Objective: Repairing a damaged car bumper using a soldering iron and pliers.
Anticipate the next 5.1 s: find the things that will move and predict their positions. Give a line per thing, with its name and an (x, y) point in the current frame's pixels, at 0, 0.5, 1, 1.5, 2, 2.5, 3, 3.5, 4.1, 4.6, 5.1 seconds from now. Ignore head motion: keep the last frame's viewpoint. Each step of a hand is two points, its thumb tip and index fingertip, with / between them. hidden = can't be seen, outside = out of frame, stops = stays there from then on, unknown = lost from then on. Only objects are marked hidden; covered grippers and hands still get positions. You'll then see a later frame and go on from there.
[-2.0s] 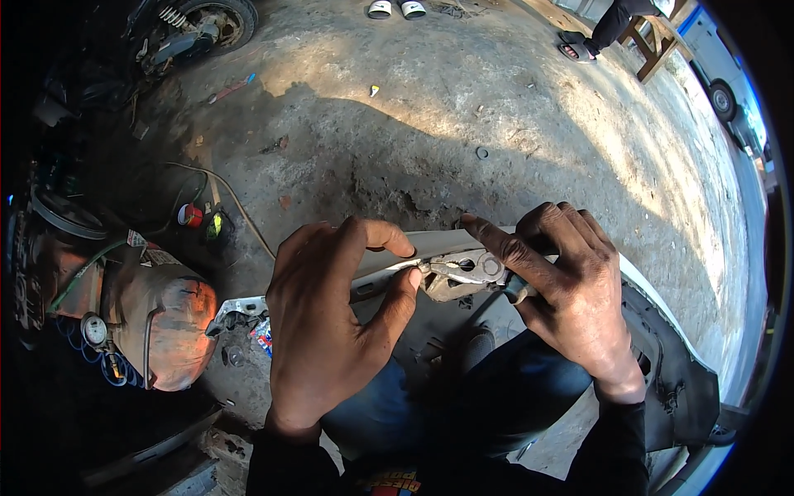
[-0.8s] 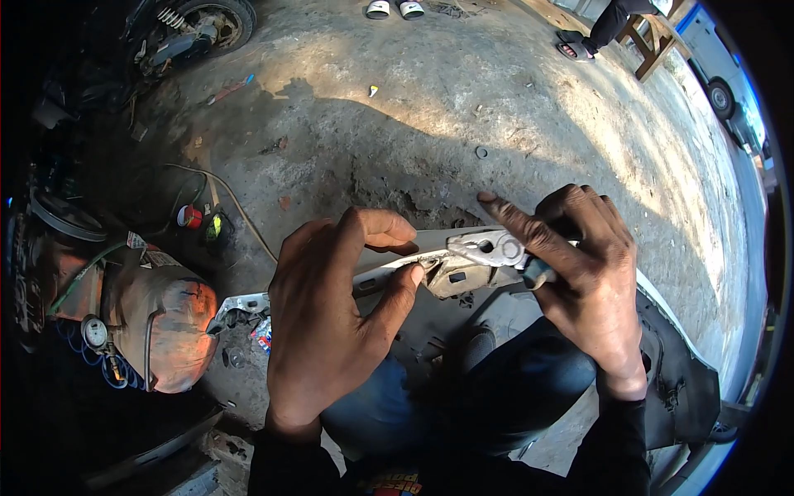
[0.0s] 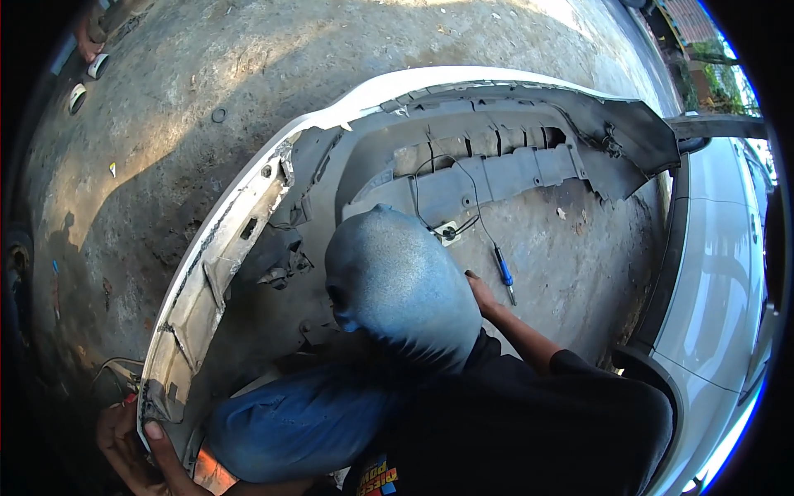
blue-handled soldering iron: (505, 272) (521, 228) (543, 153) (215, 225) (209, 289) (202, 313) (203, 304) (214, 274) (189, 274) (206, 332) (211, 328)
white car bumper: (310, 155) (166, 322) (151, 347) (156, 364) (132, 370) (132, 368) (132, 367) (131, 366) (145, 370) (133, 374) (133, 374)
left hand: (142, 423)/(117, 402) (162, 419)/(131, 406) (155, 412)/(125, 401) stops
right hand: (455, 292)/(456, 279) (503, 263)/(511, 259) (552, 128)/(532, 130) (181, 159)/(237, 114) (148, 299)/(209, 204) (143, 364)/(198, 231) (152, 334)/(196, 224) (161, 263)/(211, 184) (175, 317)/(202, 189) (175, 401)/(204, 247) (190, 398)/(215, 238)

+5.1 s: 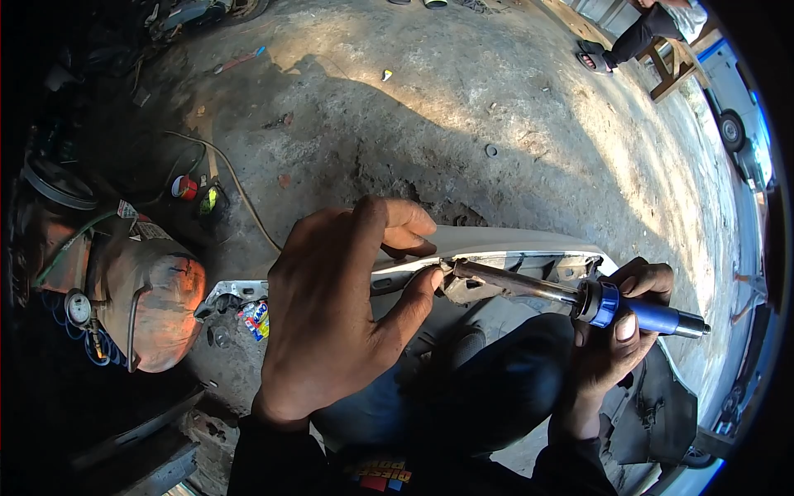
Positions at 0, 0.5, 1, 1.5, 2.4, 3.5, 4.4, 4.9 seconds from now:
left hand: (431, 275)/(416, 232) (425, 276)/(418, 233) (419, 281)/(416, 232) (420, 280)/(418, 234) (417, 281)/(418, 232) (416, 281)/(418, 239) (415, 288)/(411, 246) (421, 280)/(411, 242)
right hand: (628, 318)/(633, 284) (625, 323)/(626, 286) (625, 329)/(626, 290) (625, 329)/(626, 293) (621, 322)/(621, 291) (617, 329)/(622, 295) (613, 333)/(621, 299) (615, 328)/(614, 296)

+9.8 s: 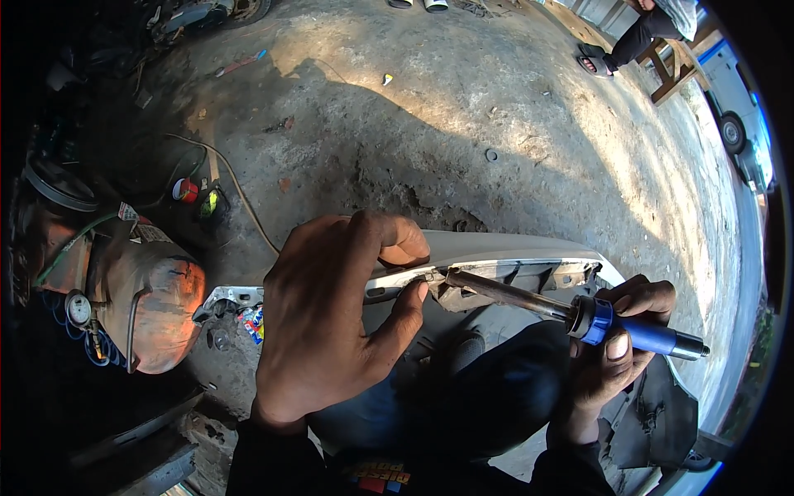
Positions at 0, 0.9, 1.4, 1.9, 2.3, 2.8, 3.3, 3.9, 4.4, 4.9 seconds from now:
blue-handled soldering iron: (581, 319) (577, 332) stops
right hand: (624, 336)/(618, 304) (605, 357)/(619, 322) (606, 361)/(622, 325) (607, 363)/(620, 323) (604, 366)/(622, 323) (606, 361)/(620, 319) (601, 361)/(619, 320) (602, 359)/(619, 319) (602, 361)/(620, 318) (602, 366)/(622, 321)

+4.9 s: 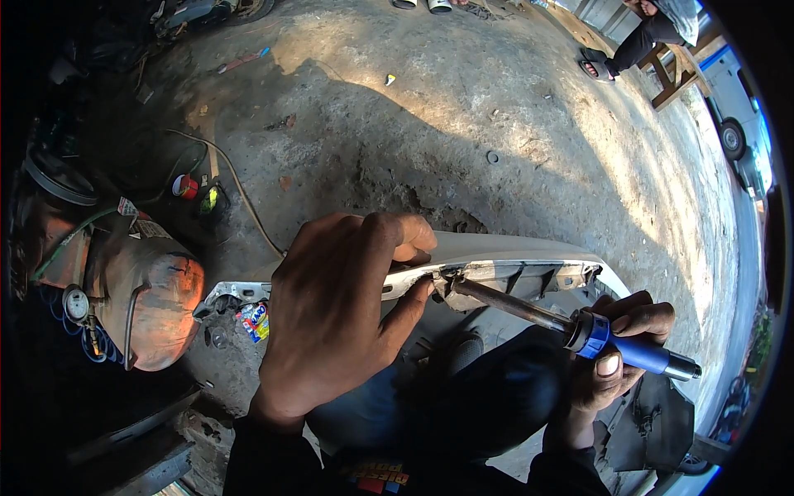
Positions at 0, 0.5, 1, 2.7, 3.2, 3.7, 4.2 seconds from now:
right hand: (604, 364)/(623, 322) (604, 365)/(623, 322) (601, 368)/(623, 325) (596, 369)/(623, 328) (598, 367)/(624, 325) (593, 374)/(623, 330) (592, 378)/(624, 335)

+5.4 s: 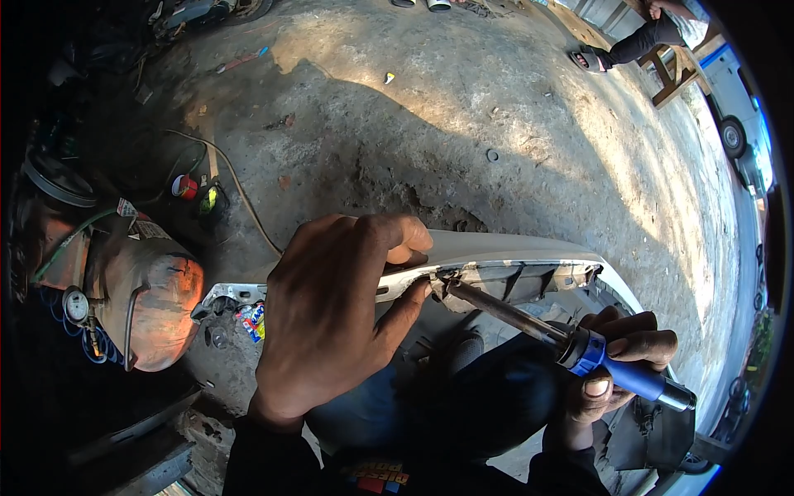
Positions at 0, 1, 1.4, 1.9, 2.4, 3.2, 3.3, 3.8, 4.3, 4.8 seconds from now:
white car bumper: hidden hidden (516, 260) (516, 260) (516, 260) (522, 257) (522, 257) (508, 260) (501, 263) (497, 263)

